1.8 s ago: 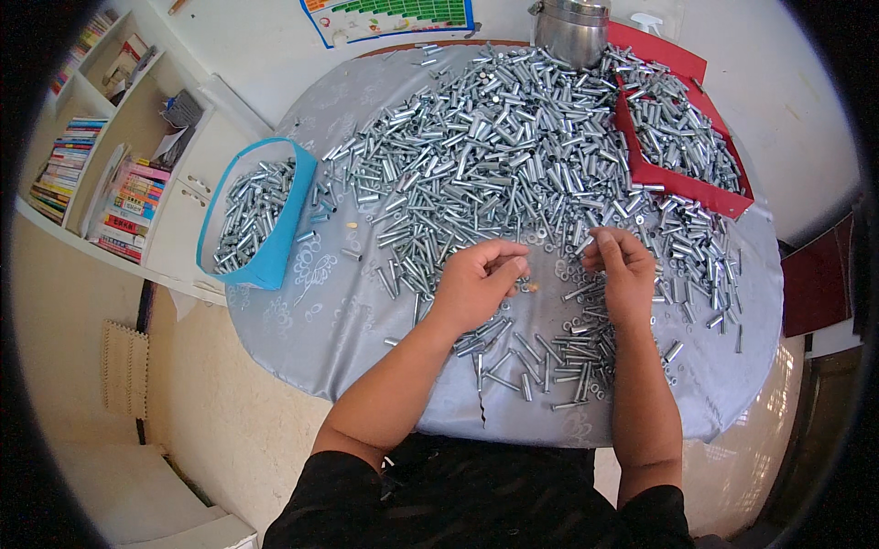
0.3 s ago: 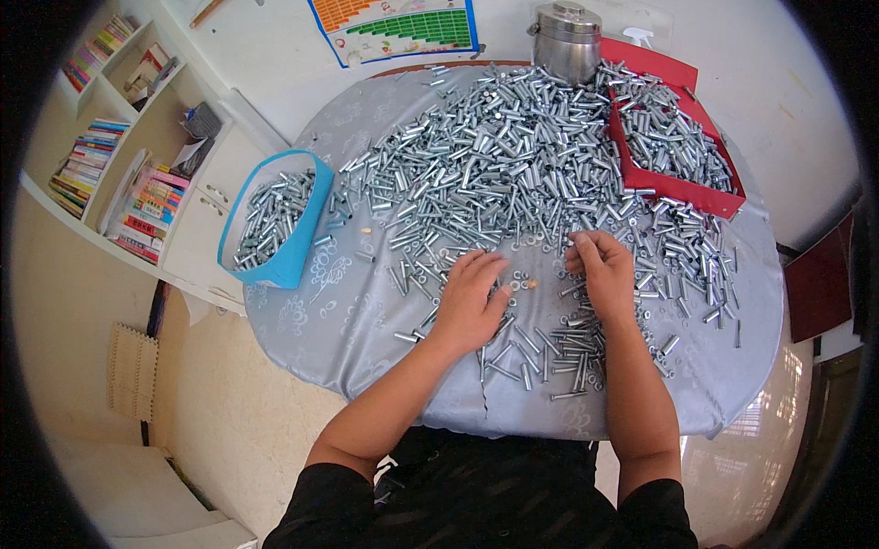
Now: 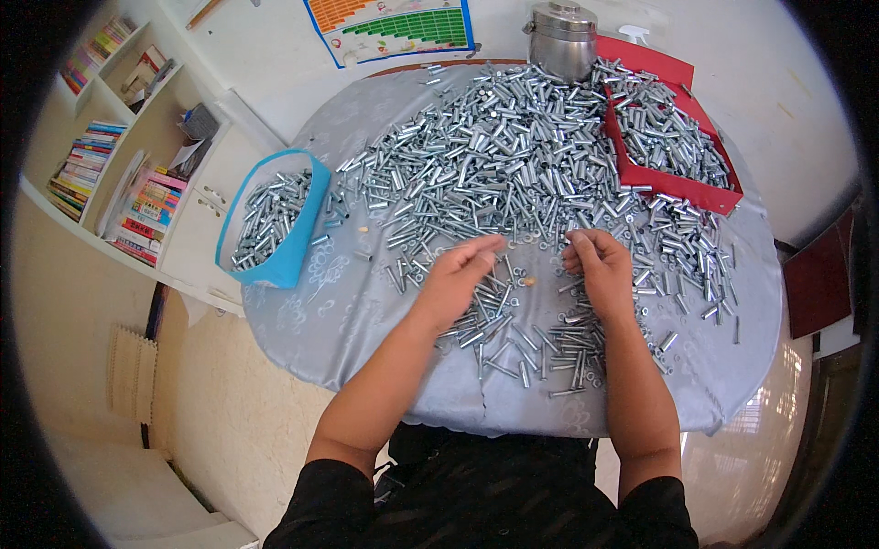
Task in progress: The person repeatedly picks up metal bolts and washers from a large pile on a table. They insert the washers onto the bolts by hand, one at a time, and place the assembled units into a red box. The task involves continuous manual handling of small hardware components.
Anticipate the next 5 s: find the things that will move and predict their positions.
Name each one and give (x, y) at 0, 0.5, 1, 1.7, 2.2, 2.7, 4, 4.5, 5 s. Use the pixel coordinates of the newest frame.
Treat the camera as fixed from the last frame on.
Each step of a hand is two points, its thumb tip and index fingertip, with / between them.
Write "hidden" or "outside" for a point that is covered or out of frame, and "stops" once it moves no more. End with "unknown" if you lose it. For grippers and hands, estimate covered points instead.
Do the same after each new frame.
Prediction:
steel bolt: hidden hidden hidden (499, 227) (502, 232) (509, 235) (517, 237) (524, 241) (531, 246)
steel expansion sleeve: hidden hidden hidden hidden (561, 249) (542, 248) (527, 236) (532, 241) (537, 246)
left hand: (490, 259)/(500, 240) (494, 287)/(501, 280) (490, 290)/(501, 283) (494, 225)/(507, 218) (500, 233)/(501, 223) (492, 228)/(499, 222) (510, 241)/(516, 233) unknown
right hand: (577, 235)/(568, 240) (579, 236)/(571, 240) (578, 241)/(577, 241) (563, 256)/(566, 237) (559, 259)/(561, 242) (556, 265)/(555, 249) (566, 259)/(569, 252) (559, 274)/(563, 267) (563, 254)/(568, 249)

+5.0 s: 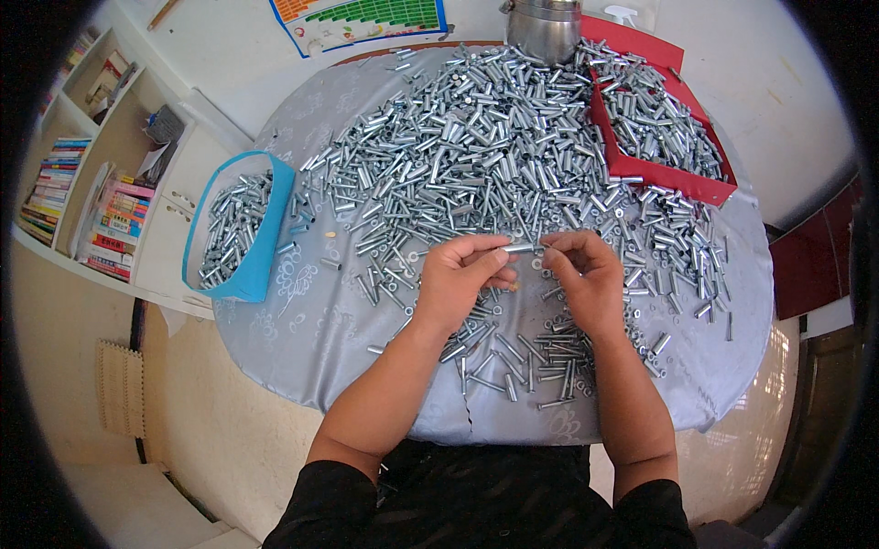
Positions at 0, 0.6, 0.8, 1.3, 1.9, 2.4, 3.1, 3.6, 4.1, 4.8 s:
steel bolt: (512, 248) (506, 245) (471, 220) (475, 221) (486, 231) (505, 245) (496, 237) (493, 236) (506, 249) (509, 252)
steel expansion sleeve: (519, 248) (514, 246) (476, 219) (480, 220) (493, 230) (512, 245) (502, 236) (500, 235) (513, 249) (516, 251)
flat steel washer: (538, 247) (532, 246) (490, 215) (494, 216) (508, 226) (526, 245) (516, 234) (513, 233) (526, 248) (530, 252)
small spring washer: hidden hidden hidden hidden (511, 270) (531, 246) (519, 234) (516, 233) (529, 248) (532, 252)
left hand: (500, 253)/(507, 241) (489, 248)/(497, 237) (458, 229)/(465, 216) (462, 229)/(467, 216) (474, 237)/(480, 225) (491, 250)/(499, 237) (481, 240)/(487, 230) (480, 241)/(486, 229) (493, 251)/(500, 239) (493, 252)/(502, 243)
right hand: (549, 256)/(553, 251) (540, 263)/(542, 246) (541, 264)/(543, 251) (496, 298)/(497, 295) (519, 270)/(519, 263) (538, 254)/(542, 249) (524, 264)/(526, 251) (525, 264)/(529, 249) (538, 258)/(538, 246) (535, 267)/(535, 249)

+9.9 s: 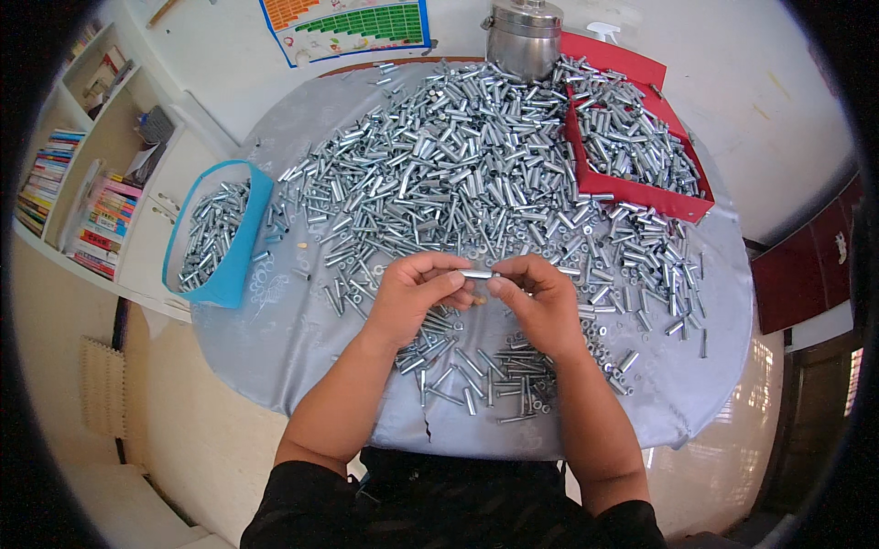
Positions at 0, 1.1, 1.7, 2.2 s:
left hand: (458, 276)/(467, 265) (445, 254)/(455, 250) (426, 242)/(432, 233) (455, 300)/(452, 269)
right hand: (499, 276)/(500, 278) (518, 289)/(516, 291) (604, 230)/(584, 226) (597, 232)/(580, 236)

